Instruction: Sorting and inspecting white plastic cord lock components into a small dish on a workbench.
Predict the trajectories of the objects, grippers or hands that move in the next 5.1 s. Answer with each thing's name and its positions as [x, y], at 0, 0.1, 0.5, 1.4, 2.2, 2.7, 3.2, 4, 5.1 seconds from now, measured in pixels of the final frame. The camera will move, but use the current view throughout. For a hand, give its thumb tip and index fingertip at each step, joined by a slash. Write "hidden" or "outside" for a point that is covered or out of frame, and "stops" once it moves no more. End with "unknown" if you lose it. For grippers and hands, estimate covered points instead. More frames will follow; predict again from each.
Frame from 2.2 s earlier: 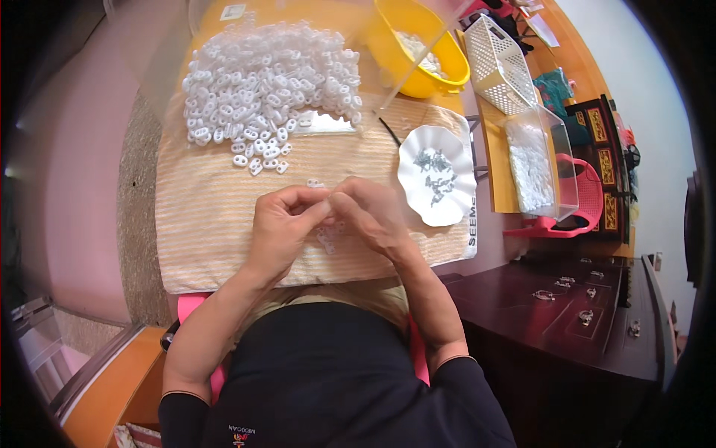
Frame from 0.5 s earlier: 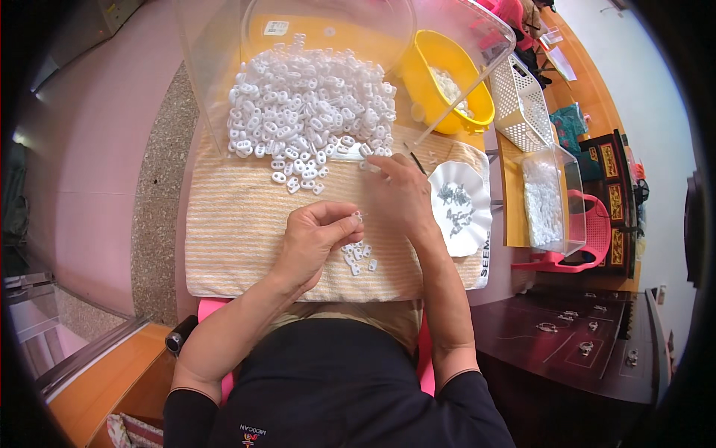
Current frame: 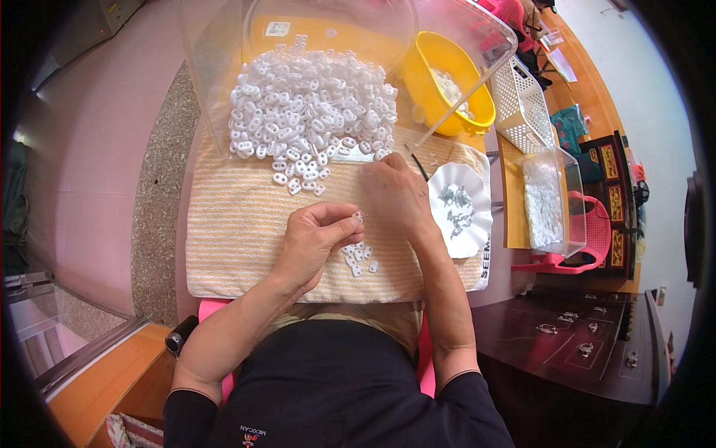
right hand: [372, 181]/[371, 174] [373, 183]/[373, 179] [375, 195]/[379, 192] [385, 211]/[380, 191] [371, 225]/[366, 205] [371, 227]/[367, 206] [370, 227]/[366, 208] [368, 230]/[363, 213] [371, 230]/[364, 214]

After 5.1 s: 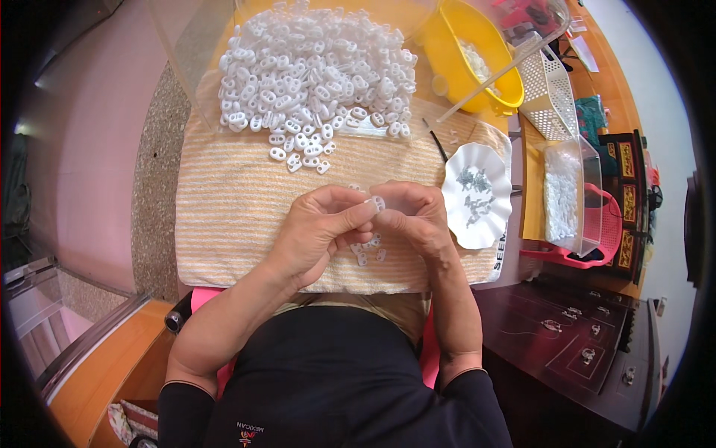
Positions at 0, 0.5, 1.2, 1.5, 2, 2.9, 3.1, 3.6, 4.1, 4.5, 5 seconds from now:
white oval cord lock housing: [378, 204] [381, 209] [378, 219] [390, 217] [511, 150] [540, 88] hidden hidden hidden hidden hidden
left hand: [365, 207]/[365, 201] [367, 210]/[362, 207] [372, 218]/[363, 219] [373, 217]/[367, 215] [378, 243]/[368, 239] unknown
right hand: [379, 217]/[373, 196] [380, 222]/[373, 203] [374, 234]/[370, 212] [384, 228]/[385, 216] [504, 150]/[504, 146] [541, 95]/[545, 93] [486, 124]/[492, 115] [368, 204]/[368, 189] [365, 200]/[367, 195] [389, 192]/[382, 195] [394, 215]/[384, 215]

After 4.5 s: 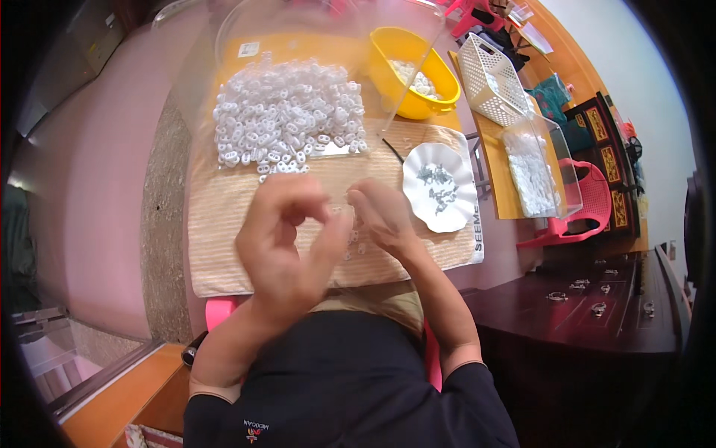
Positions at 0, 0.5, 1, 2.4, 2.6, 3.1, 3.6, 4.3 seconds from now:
left hand: [340, 224]/[320, 204] [351, 210]/[350, 206] [337, 205]/[338, 200] [339, 207]/[342, 204] stops
right hand: [357, 194]/[352, 199] [362, 209]/[355, 212] [434, 183]/[439, 174] [377, 201]/[377, 197] [365, 205]/[362, 203] [357, 212]/[352, 211] [356, 213]/[351, 213] [357, 213]/[353, 218]

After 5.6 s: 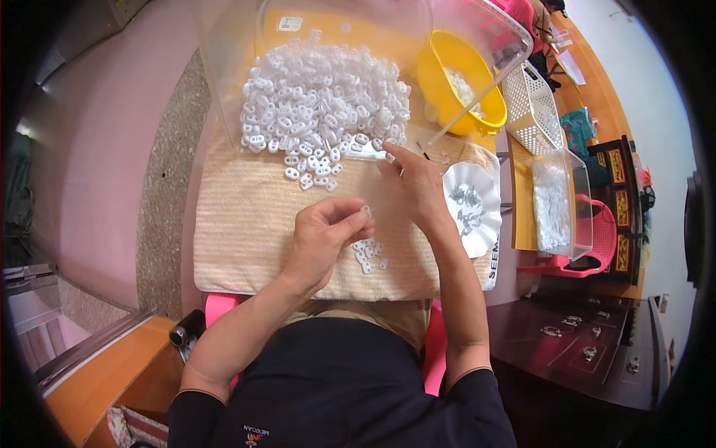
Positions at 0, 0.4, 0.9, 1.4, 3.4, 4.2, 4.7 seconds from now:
white oval cord lock housing: [377, 144] [375, 156] [367, 166] hidden [378, 203] stops
right hand: [386, 167]/[386, 154] [382, 167]/[379, 158] [374, 174]/[375, 172] [373, 177]/[375, 170] [380, 215]/[373, 196] stops

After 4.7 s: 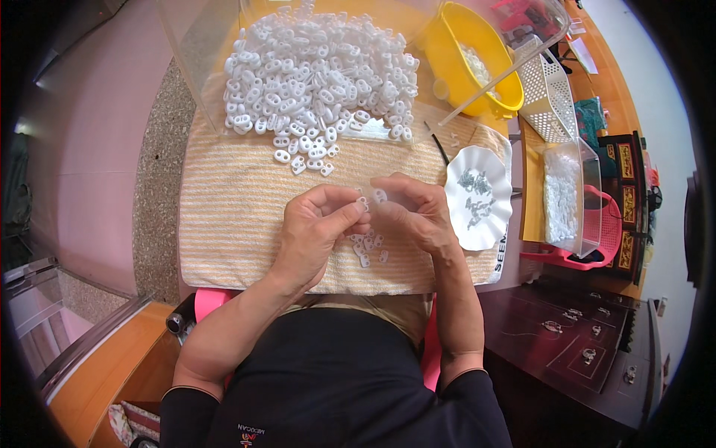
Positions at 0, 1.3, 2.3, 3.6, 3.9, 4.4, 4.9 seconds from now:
small white cord lock insert: [362, 203] [367, 206] [374, 212] hidden hidden hidden hidden
white oval cord lock housing: [380, 196] [375, 205] [379, 212] [529, 132] hidden hidden hidden
left hand: [358, 205]/[360, 197] [361, 207]/[363, 203] [368, 213]/[365, 214] [374, 219]/[373, 213] stops
right hand: [382, 208]/[374, 188] [375, 218]/[369, 197] [378, 223]/[372, 202] [524, 132]/[529, 125] [517, 98]/[521, 96] [408, 150]/[412, 132] [405, 149]/[410, 148]

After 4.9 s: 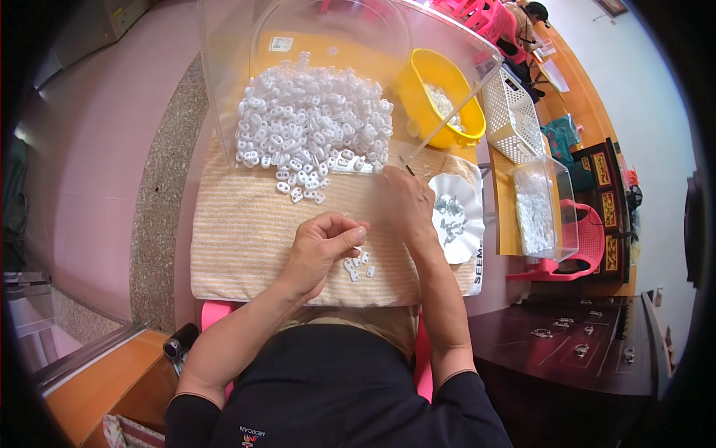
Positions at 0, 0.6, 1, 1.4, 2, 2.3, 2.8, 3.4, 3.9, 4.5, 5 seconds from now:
left hand: [359, 233]/[359, 229] [359, 231]/[358, 228] [359, 231]/[358, 228] [358, 230]/[357, 227] [355, 227]/[355, 225] [343, 215]/[346, 207] [335, 211]/[342, 211] [344, 219]/[347, 219] [344, 220]/[348, 219] [346, 223]/[349, 222] [348, 226]/[350, 225]
right hand: [385, 181]/[389, 181] [363, 181]/[366, 166] [364, 186]/[368, 178] [371, 179]/[370, 171] [351, 178]/[352, 175] [354, 189]/[355, 186] [350, 226]/[351, 218] [451, 222]/[453, 213] [448, 224]/[447, 216] [447, 221]/[448, 215] [441, 224]/[440, 221]

